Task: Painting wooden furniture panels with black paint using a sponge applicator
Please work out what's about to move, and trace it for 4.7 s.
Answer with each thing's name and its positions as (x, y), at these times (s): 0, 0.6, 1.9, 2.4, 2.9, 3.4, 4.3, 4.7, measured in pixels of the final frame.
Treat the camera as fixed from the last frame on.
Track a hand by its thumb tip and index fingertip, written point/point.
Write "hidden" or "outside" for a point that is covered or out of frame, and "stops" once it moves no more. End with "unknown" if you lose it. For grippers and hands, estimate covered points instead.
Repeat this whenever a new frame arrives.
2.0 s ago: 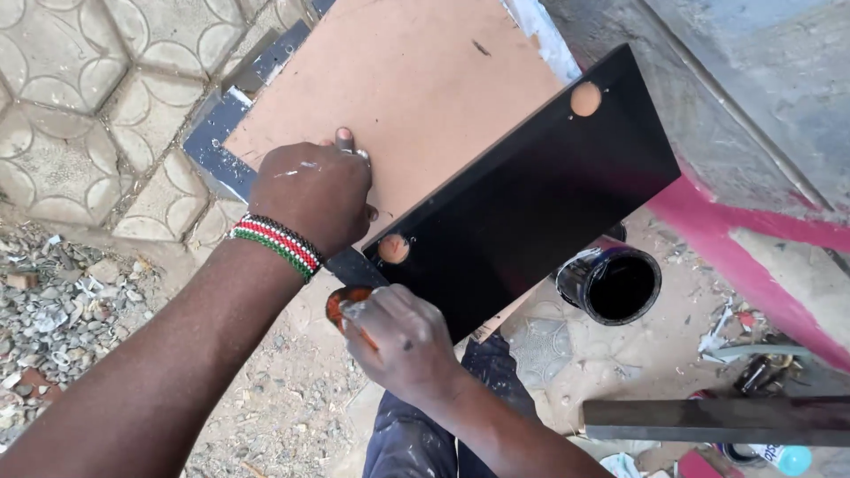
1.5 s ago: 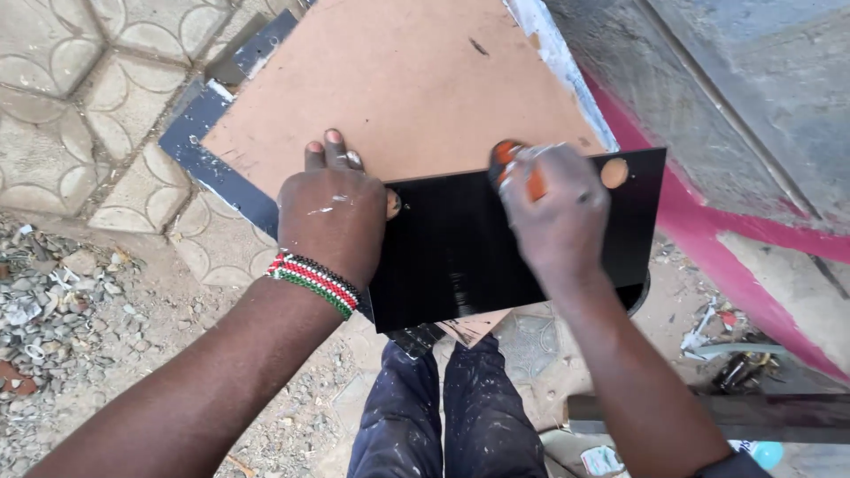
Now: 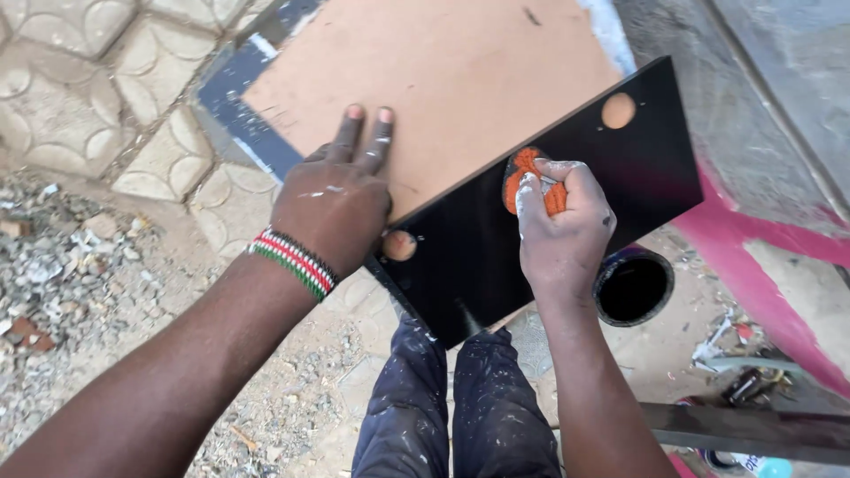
black wooden panel with two round hinge holes: (531, 212) (557, 184) (431, 217) stops
orange sponge applicator with black paint: (531, 186) (420, 245) (580, 348) (621, 291) (602, 274) (604, 285) (597, 283) (601, 294)
left hand: (393, 230)/(365, 221) (357, 229)/(379, 177) (496, 344)/(496, 361) (580, 369)/(589, 373) (593, 350)/(593, 348) (600, 311)/(589, 307) (605, 300)/(601, 298) (593, 291)/(602, 292)
right hand: (542, 178)/(543, 171) (425, 247)/(426, 245) (594, 346)/(586, 331) (621, 286)/(620, 282) (603, 268)/(597, 261) (607, 273)/(603, 280) (598, 270)/(594, 265) (610, 288)/(602, 289)

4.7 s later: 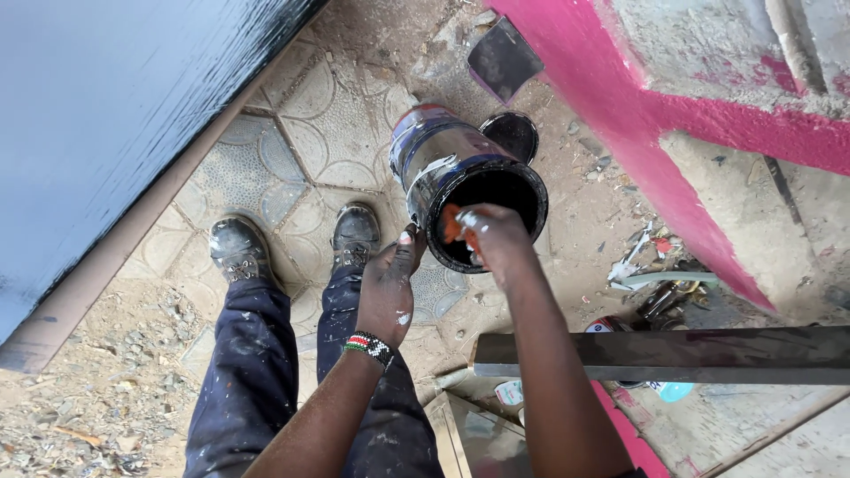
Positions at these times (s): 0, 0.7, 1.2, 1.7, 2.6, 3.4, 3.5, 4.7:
black wooden panel with two round hinge holes: (106, 113) (106, 113) (106, 113) (106, 113) (276, 1) (295, 40) (292, 50) (292, 77)
orange sponge applicator with black paint: (454, 224) (454, 228) (481, 241) (470, 244) outside outside outside hidden
left hand: (416, 226)/(437, 225) (407, 226)/(426, 221) (391, 227)/(413, 222) (412, 239)/(426, 232) unknown
right hand: (464, 215)/(458, 217) (450, 234)/(451, 219) (491, 231)/(485, 231) (480, 229)/(476, 237) outside outside outside unknown

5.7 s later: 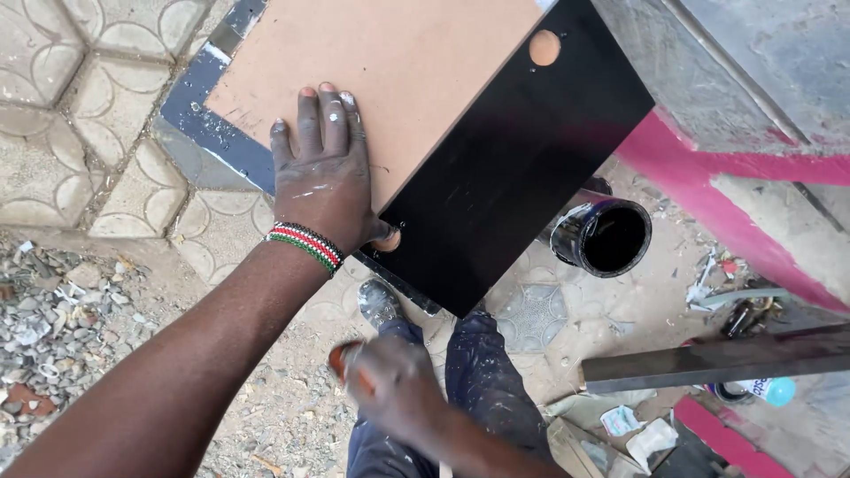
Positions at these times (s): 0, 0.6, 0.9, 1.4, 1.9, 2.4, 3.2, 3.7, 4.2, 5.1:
black wooden panel with two round hinge holes: (511, 159) (484, 149) (478, 147) (475, 150) (517, 171) (683, 181) (744, 303) (737, 371) (769, 291) (734, 416)
orange sponge applicator with black paint: (349, 364) (567, 415) (616, 460) (636, 468) outside outside hidden hidden hidden outside
left hand: (390, 245)/(349, 99) (373, 223)/(354, 187) (374, 241)/(368, 208) (388, 236)/(359, 202) (486, 303)/(493, 285) outside unknown
right hand: (356, 361)/(358, 354) (572, 415)/(568, 396) (632, 463)/(629, 437) (645, 468)/(647, 444) outside outside unknown

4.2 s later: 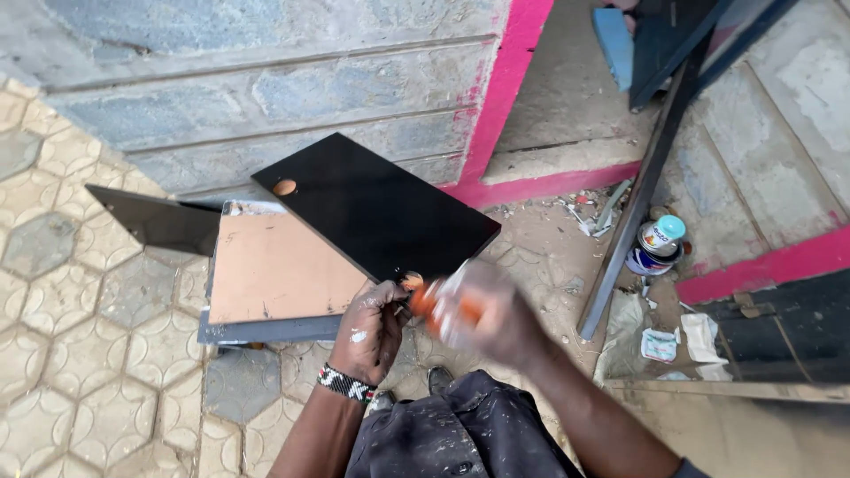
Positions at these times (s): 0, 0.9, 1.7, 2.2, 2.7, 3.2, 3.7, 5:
black wooden panel with two round hinge holes: (377, 212) (386, 234) (341, 241) (316, 266) (313, 342) (210, 454) outside (309, 350)
orange sponge applicator with black paint: (436, 305) (496, 214) (475, 217) (502, 282) (465, 323) (360, 371) (307, 442) (314, 379)
left hand: (407, 298)/(403, 284) (404, 298)/(404, 292) (414, 301)/(391, 318) (403, 315)/(392, 300) (355, 394)/(344, 402) outside outside (307, 386)/(306, 379)
right hand: (445, 298)/(445, 293) (506, 205)/(499, 212) (481, 216)/(481, 210) (505, 279)/(502, 267) (466, 312)/(459, 306) (360, 361)/(355, 349) (299, 432)/(303, 424) (309, 371)/(308, 368)

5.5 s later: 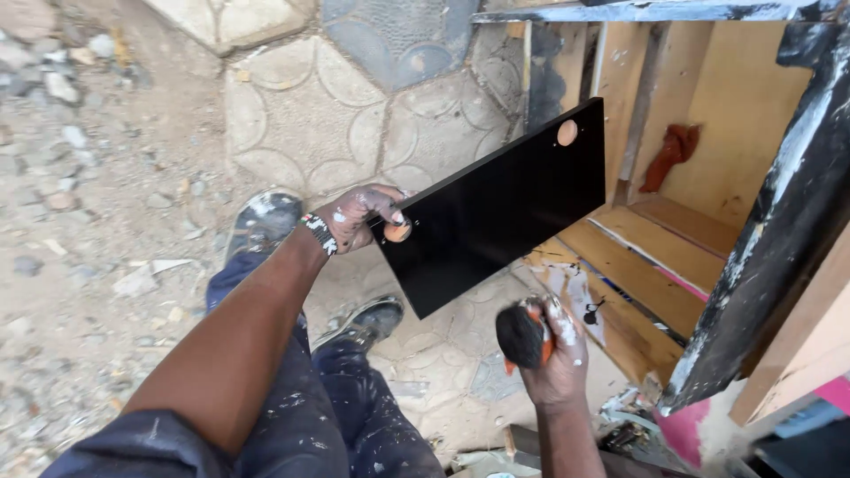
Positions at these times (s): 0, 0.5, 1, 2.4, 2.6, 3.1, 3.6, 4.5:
black wooden panel with two round hinge holes: (494, 206) (432, 296) (437, 359) outside outside (291, 422) (275, 241) (432, 150)
orange sponge applicator with black paint: (523, 336) (556, 398) (590, 470) outside outside outside (420, 352) (511, 212)
left hand: (395, 219)/(408, 202) (226, 434)/(247, 410) (207, 468)/(256, 401) outside outside (127, 342)/(214, 340) (114, 183)/(208, 212) (344, 134)/(368, 150)
right hand: (546, 307)/(537, 312) (554, 390)/(501, 392) (572, 461)/(526, 456) outside outside outside/(337, 428) (398, 306)/(345, 234) (499, 185)/(469, 168)

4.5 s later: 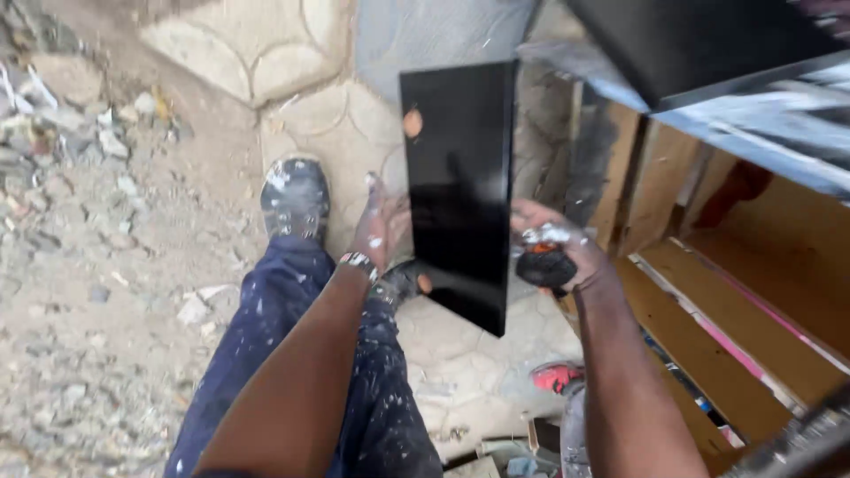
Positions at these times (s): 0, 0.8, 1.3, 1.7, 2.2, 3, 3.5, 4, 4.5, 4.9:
black wooden panel with two round hinge holes: (461, 193) (482, 155) (483, 153) (477, 143) (463, 139) (439, 133) (444, 120) (454, 125) (483, 126) (495, 146)
orange sponge applicator with black paint: (545, 263) (539, 228) (534, 231) (527, 228) (516, 207) (450, 21) (450, 34) (494, 163) (524, 240) (548, 227)
left hand: (369, 181)/(394, 185) (415, 126)/(429, 144) (434, 122)/(436, 119) (485, 122)/(435, 81) (491, 141)/(417, 80) (458, 157)/(389, 102) (467, 132)/(393, 93) (482, 146)/(410, 97) (514, 136)/(450, 96) (456, 96)/(442, 92)
right hand: (532, 237)/(500, 209) (543, 207)/(527, 180) (540, 212)/(526, 179) (517, 206)/(499, 164) (520, 176)/(497, 161) (466, 7)/(446, 14) (455, 7)/(445, 33) (508, 130)/(485, 137) (519, 198)/(513, 176) (550, 200)/(541, 174)

